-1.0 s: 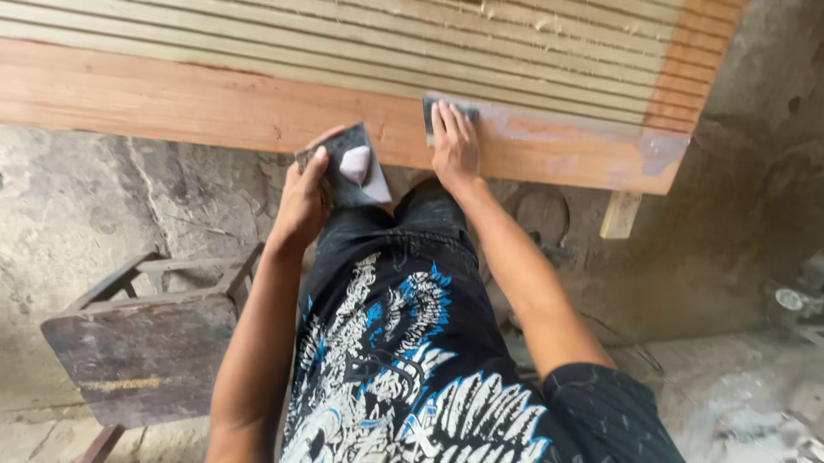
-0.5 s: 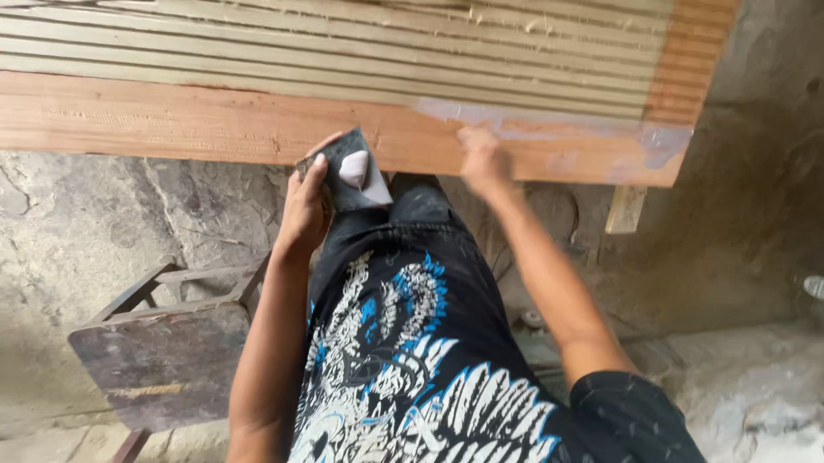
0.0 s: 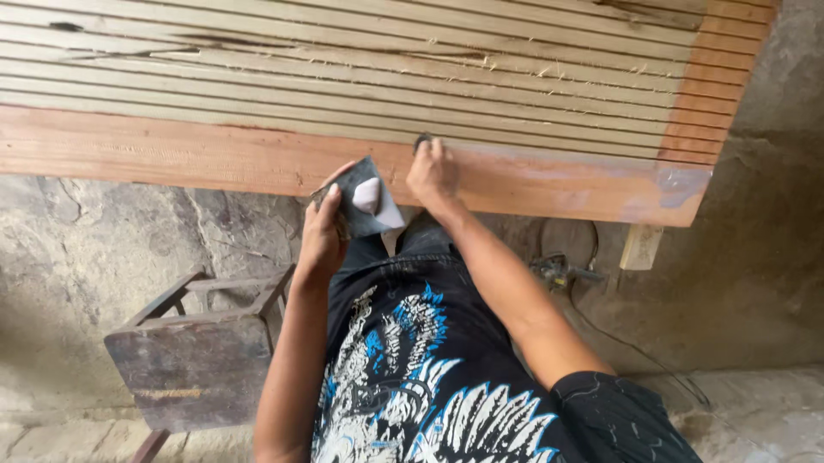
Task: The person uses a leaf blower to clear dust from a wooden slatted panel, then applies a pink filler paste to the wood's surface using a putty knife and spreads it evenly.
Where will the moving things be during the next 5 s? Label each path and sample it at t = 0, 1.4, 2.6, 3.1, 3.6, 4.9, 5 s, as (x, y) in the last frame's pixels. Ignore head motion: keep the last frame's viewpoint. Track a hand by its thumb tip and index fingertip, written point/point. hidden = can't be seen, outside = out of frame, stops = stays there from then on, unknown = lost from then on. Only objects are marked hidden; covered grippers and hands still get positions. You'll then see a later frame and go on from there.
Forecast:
wide metal scraper with a lump of pink filler: (362, 199) (238, 185) (263, 228) (227, 221) (209, 229) (110, 211) (96, 206)
small flat putty knife blade: (425, 145) hidden (405, 206) (382, 184) (384, 150) (291, 141) (292, 148)
left hand: (336, 183)/(352, 161) (211, 166)/(239, 153) (235, 218)/(260, 202) (200, 210)/(227, 193) (180, 218)/(207, 200) (76, 195)/(106, 176) (64, 191)/(95, 172)
right hand: (420, 159)/(424, 151) (348, 177)/(336, 163) (407, 227)/(395, 202) (392, 202)/(381, 182) (389, 164)/(379, 142) (298, 156)/(286, 130) (293, 157)/(282, 134)

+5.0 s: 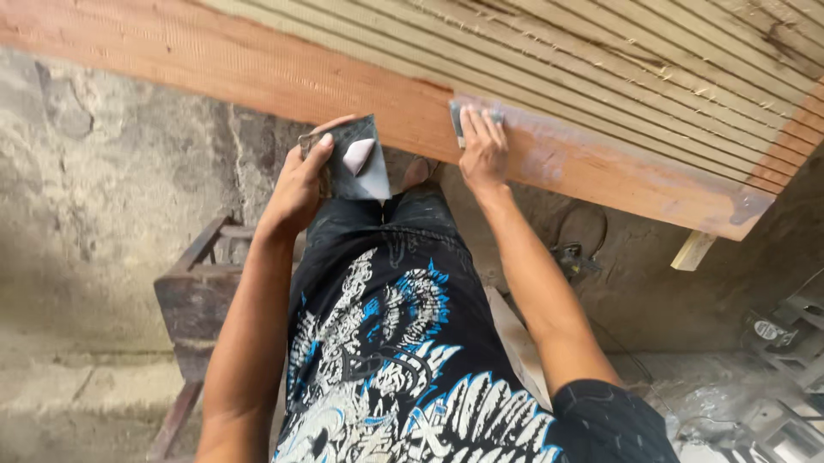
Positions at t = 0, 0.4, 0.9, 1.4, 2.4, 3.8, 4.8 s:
wide metal scraper with a lump of pink filler: (352, 159) (326, 153) (321, 152) (341, 137) (133, 94) (224, 104) (109, 93)
small flat putty knife blade: (474, 122) (445, 131) (407, 91) (590, 157) (371, 73) (515, 140) (338, 87)
left hand: (330, 138)/(353, 121) (302, 123)/(329, 109) (298, 131)/(323, 117) (319, 110)/(343, 98) (95, 61)/(137, 47) (196, 74)/(232, 71) (68, 59)/(112, 46)
right hand: (471, 131)/(467, 105) (444, 131)/(444, 103) (401, 116)/(404, 77) (583, 148)/(589, 151) (373, 88)/(369, 64) (502, 154)/(503, 141) (330, 103)/(329, 67)

